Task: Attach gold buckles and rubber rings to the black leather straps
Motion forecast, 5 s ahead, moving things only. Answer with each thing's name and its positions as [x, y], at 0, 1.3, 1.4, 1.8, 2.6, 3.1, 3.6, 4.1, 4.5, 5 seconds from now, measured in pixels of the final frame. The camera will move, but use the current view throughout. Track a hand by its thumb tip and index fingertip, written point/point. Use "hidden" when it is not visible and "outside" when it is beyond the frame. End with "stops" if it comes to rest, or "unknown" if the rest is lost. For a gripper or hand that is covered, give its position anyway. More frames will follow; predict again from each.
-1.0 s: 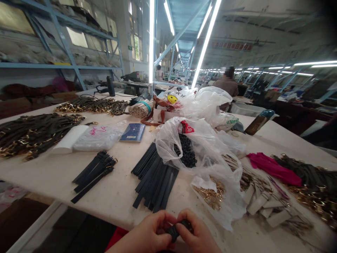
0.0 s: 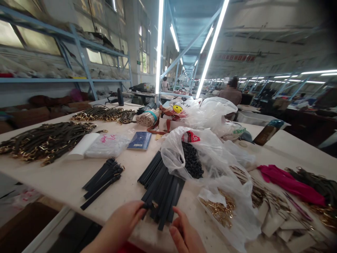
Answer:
black leather strap with gold buckle: [146, 204] [111, 189] stops
black leather strap: hidden [159, 210] [167, 215] [172, 215] [173, 229] [172, 231] [175, 235] [173, 228] stops
black rubber ring: hidden hidden hidden hidden [185, 209] [182, 216] [182, 232] [176, 225] [179, 219] [179, 218]
left hand: [148, 218]/[151, 221] [162, 195]/[158, 197] [169, 203]/[164, 202] [175, 224]/[175, 210] [179, 227]/[181, 219] [178, 226]/[174, 230] [178, 241]/[180, 245] [178, 227]/[178, 221] [175, 211]/[178, 216] [178, 211]/[183, 224]
right hand: [171, 231]/[169, 212] [197, 179]/[193, 174] [197, 171]/[194, 165] [193, 174]/[190, 168] [188, 205]/[184, 202] [183, 217]/[180, 214] [184, 233]/[182, 225] [190, 225]/[186, 217] [205, 200]/[204, 204] [203, 211]/[205, 215]

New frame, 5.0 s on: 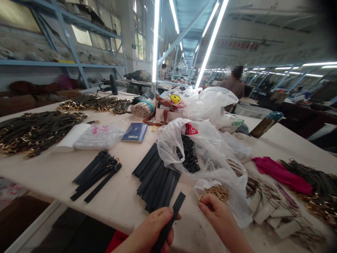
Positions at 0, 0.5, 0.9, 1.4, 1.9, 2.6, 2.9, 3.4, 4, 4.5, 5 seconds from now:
black leather strap: [168, 224] [167, 235] [169, 240] [167, 244] [167, 231] [167, 233] [166, 232] [163, 235] [167, 213] [164, 206] [162, 210]
gold buckle: [201, 199] [186, 216] [179, 217] [178, 216] [179, 213] [179, 219] [172, 224] [172, 229] hidden hidden hidden
black rubber ring: [174, 213] [173, 221] hidden hidden hidden hidden hidden hidden hidden hidden hidden
black rubber ring: hidden hidden hidden hidden hidden hidden hidden hidden hidden [196, 171] [176, 199]
left hand: [173, 207]/[179, 218] [175, 222]/[175, 229] [178, 243]/[179, 242] [175, 230]/[177, 234] [170, 231]/[172, 242] [173, 236]/[174, 243] [174, 231]/[169, 235] [173, 236]/[166, 239] [177, 216]/[177, 214] [172, 203]/[170, 203] [170, 209]/[168, 212]
right hand: [199, 204]/[201, 208] [188, 216]/[186, 218] [179, 220]/[181, 228] [181, 214]/[181, 222] [184, 213]/[179, 217] [180, 220]/[179, 221] [176, 225]/[174, 230] [178, 235]/[175, 235] [193, 178]/[192, 183] [195, 172]/[195, 174] [178, 207]/[178, 198]

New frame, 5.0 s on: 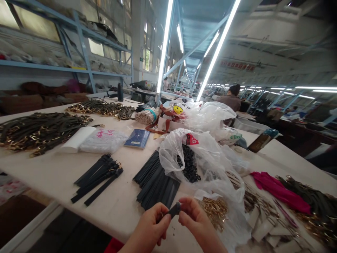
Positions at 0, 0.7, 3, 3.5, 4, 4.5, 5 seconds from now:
black leather strap: [164, 216] [164, 228] [158, 237] [97, 175] hidden hidden hidden
black leather strap: hidden hidden hidden hidden [151, 178] [158, 199] [167, 209]
black rubber ring: [178, 206] [178, 221] [165, 238] hidden hidden hidden hidden
left hand: [172, 215]/[169, 219] [169, 231]/[175, 220] [154, 239]/[161, 220] [114, 174]/[119, 166] [139, 185]/[139, 185] [158, 203]/[157, 200] [173, 207]/[169, 208]
right hand: [179, 214]/[180, 205] [183, 222]/[177, 220] unknown

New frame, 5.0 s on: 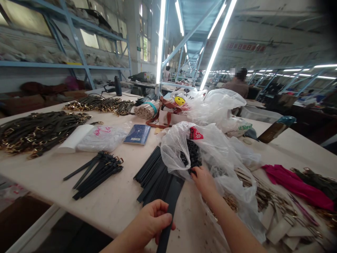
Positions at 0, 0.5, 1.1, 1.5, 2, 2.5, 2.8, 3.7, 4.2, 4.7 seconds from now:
black leather strap: [168, 216] [172, 228] [174, 233] [172, 240] [176, 239] [176, 240] [174, 232] [163, 231] [167, 237] [168, 241]
gold buckle: hidden hidden hidden hidden hidden hidden [208, 209] [179, 232] [180, 237] [181, 241]
black rubber ring: hidden [193, 197] [194, 217] [187, 223] [182, 236] hidden hidden hidden hidden hidden
left hand: [175, 216]/[171, 214] [173, 236]/[178, 219] [174, 242]/[180, 234] [173, 242]/outside [180, 246]/[180, 232] [181, 241]/[180, 250] [188, 236]/[183, 237] [179, 232]/[170, 231] [177, 238]/[171, 238] [177, 241]/[174, 246]
right hand: [193, 174]/[191, 172] [190, 196]/[193, 202] [197, 213]/[195, 219] [188, 225]/[187, 219] [180, 240]/[181, 224] [220, 203]/[216, 208] [209, 211]/[210, 217] [181, 247]/outside [184, 246]/outside [181, 250]/outside

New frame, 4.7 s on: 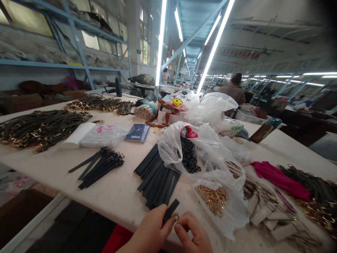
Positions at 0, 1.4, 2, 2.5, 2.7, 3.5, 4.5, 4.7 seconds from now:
black leather strap: [165, 219] [165, 221] [168, 223] [167, 219] [169, 216] [168, 206] [163, 209] [164, 214]
gold buckle: [175, 218] [171, 216] [172, 218] [174, 215] [174, 211] hidden hidden hidden
black rubber ring: hidden hidden hidden hidden hidden [191, 166] [176, 202] [172, 214]
left hand: [172, 218]/[169, 223] [173, 220]/[170, 229] [174, 224]/[173, 234] [175, 219]/[172, 228] [175, 216]/[170, 224] [176, 208]/[176, 209] [170, 209]/[168, 214] [172, 216]/[169, 219]
right hand: [176, 224]/[177, 230] [179, 215]/[177, 223] [178, 222]/[178, 226] [177, 220]/[177, 223] [178, 215]/[179, 218] [191, 167]/[190, 169] [178, 201]/[178, 202] [173, 209]/[173, 209]

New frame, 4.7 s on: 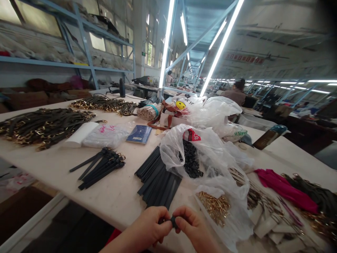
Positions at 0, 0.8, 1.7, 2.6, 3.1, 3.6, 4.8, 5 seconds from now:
black leather strap: [165, 221] [164, 229] [169, 234] outside outside [155, 228] [125, 180] [125, 180]
gold buckle: hidden [175, 229] hidden hidden hidden hidden [124, 158] [124, 158]
left hand: [173, 223]/[170, 227] [169, 230]/[167, 215] [169, 247]/[176, 230] outside outside [158, 236]/[159, 244] [155, 240]/[156, 238] unknown
right hand: [175, 217]/[175, 216] [178, 231]/[171, 228] [177, 234]/[174, 231] unknown

